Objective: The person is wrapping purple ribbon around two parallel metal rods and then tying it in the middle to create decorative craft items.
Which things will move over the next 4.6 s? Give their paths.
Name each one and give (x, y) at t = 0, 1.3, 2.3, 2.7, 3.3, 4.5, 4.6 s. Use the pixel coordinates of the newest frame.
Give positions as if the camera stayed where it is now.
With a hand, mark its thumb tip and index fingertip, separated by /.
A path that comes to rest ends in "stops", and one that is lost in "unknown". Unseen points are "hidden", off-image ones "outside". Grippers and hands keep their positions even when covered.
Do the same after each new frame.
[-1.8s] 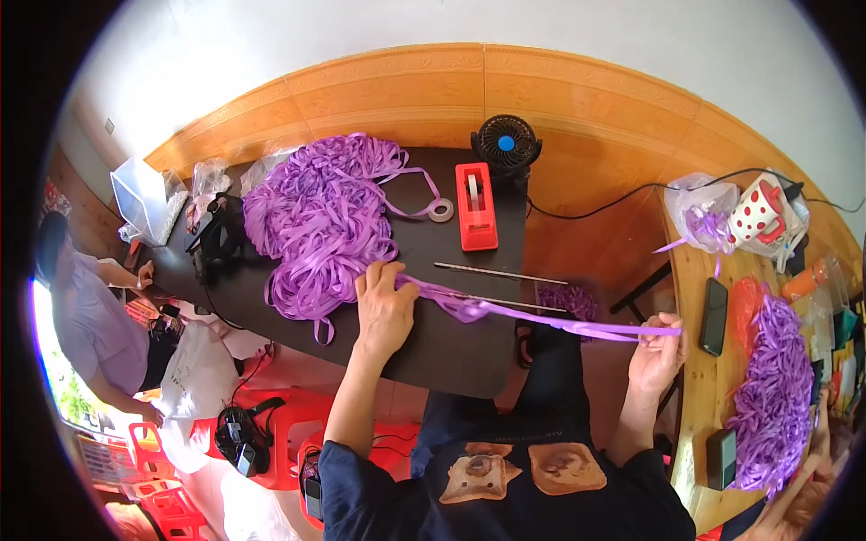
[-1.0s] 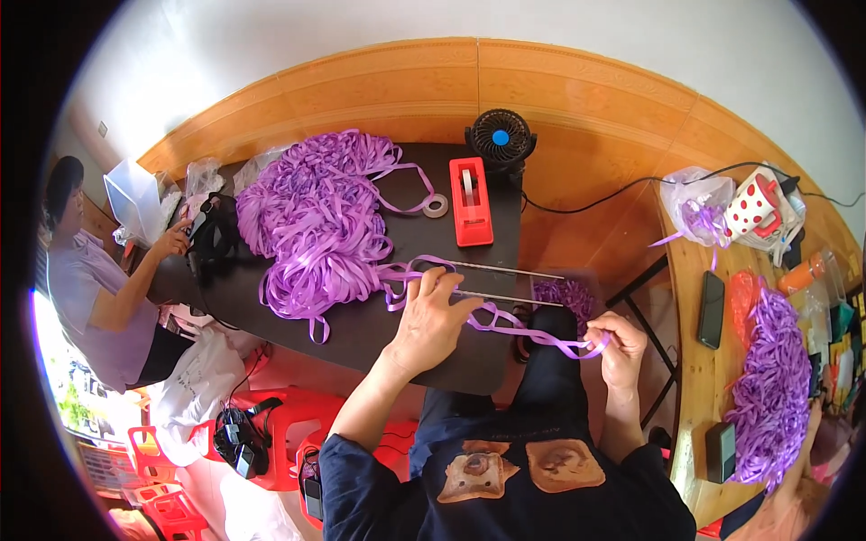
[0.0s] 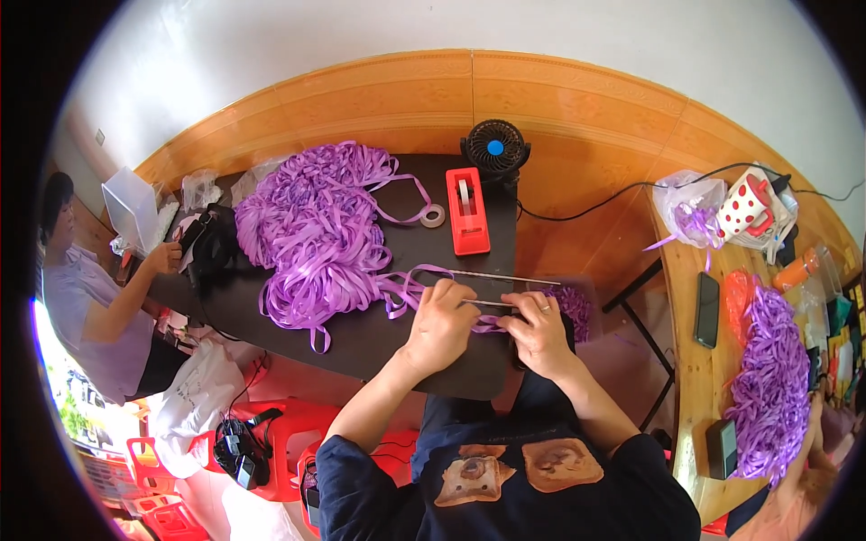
purple ribbon strand: (489, 323) (528, 337) (587, 347) (575, 361) (554, 366) (568, 355) (568, 355)
left hand: (470, 322)/(476, 316) (437, 311)/(446, 295) (533, 355)/(543, 334) (565, 359)/(578, 330) (556, 351)/(562, 348) (559, 368)/(567, 361) (559, 369)/(567, 362)
right hand: (515, 333)/(505, 324) (612, 364)/(610, 362) (609, 342)/(606, 336) (588, 357)/(586, 352) (602, 346)/(599, 328) (578, 351)/(578, 342) (579, 350)/(579, 341)

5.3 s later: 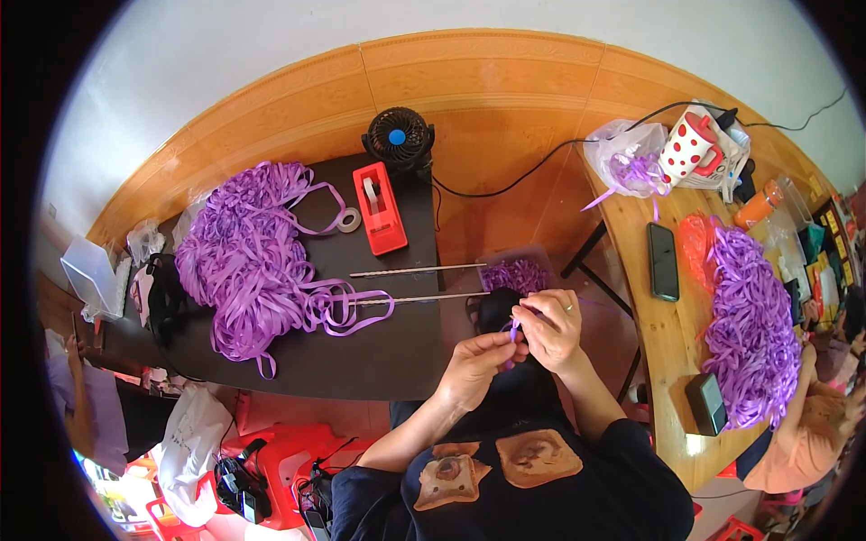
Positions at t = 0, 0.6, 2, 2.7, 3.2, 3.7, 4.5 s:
purple ribbon strand: (514, 331) (514, 328) (467, 297) (469, 330) stops
left hand: (507, 345)/(519, 341) (515, 348)/(520, 342) (479, 323)/(480, 321) (480, 386)/(480, 383) (478, 392)/(479, 389) (471, 380)/(468, 377) (476, 399)/(477, 393)
right hand: (524, 326)/(518, 310) (521, 317)/(520, 306) (462, 285)/(462, 279) (478, 382)/(476, 381) (472, 406)/(472, 402) (471, 418)/(470, 415) (478, 355)/(469, 339)

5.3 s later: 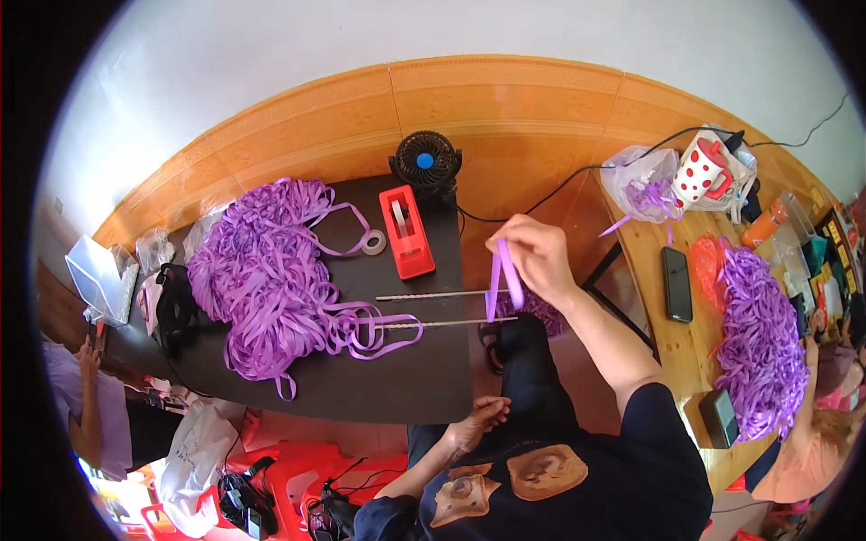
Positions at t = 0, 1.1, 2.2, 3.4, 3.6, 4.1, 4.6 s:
purple ribbon strand: (502, 275) (487, 313) (489, 338) (488, 303) stops
left hand: (498, 403)/(507, 402) (494, 338)/(500, 333) (492, 402)/(501, 408) (492, 316)/(487, 305) (487, 306)/(480, 294) (489, 317)/(488, 305) (492, 326)/(494, 317)
right hand: (498, 243)/(495, 243) (497, 351)/(496, 357) (500, 385)/(491, 372) (483, 283)/(485, 288) (482, 305)/(475, 303) (490, 334)/(482, 327) (490, 332)/(485, 338)

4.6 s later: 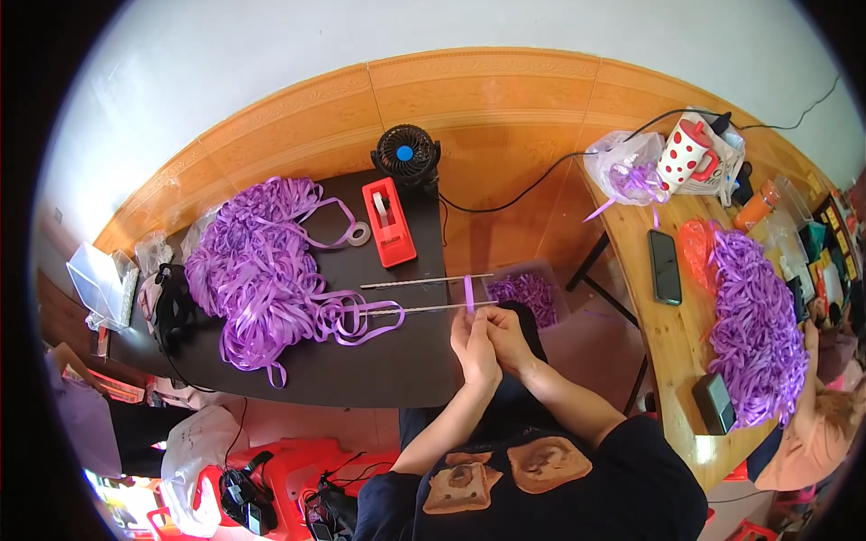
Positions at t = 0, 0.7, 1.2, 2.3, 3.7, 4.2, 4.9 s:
left hand: (475, 312)/(477, 303) (432, 303)/(477, 303) (435, 302)/(483, 304) (442, 303)/(486, 301) stops
right hand: (473, 318)/(468, 325) (503, 282)/(498, 282) (394, 229)/(400, 236) (416, 255)/(422, 254) (471, 293)/(484, 296) (468, 294)/(483, 291) (484, 291)/(482, 292)

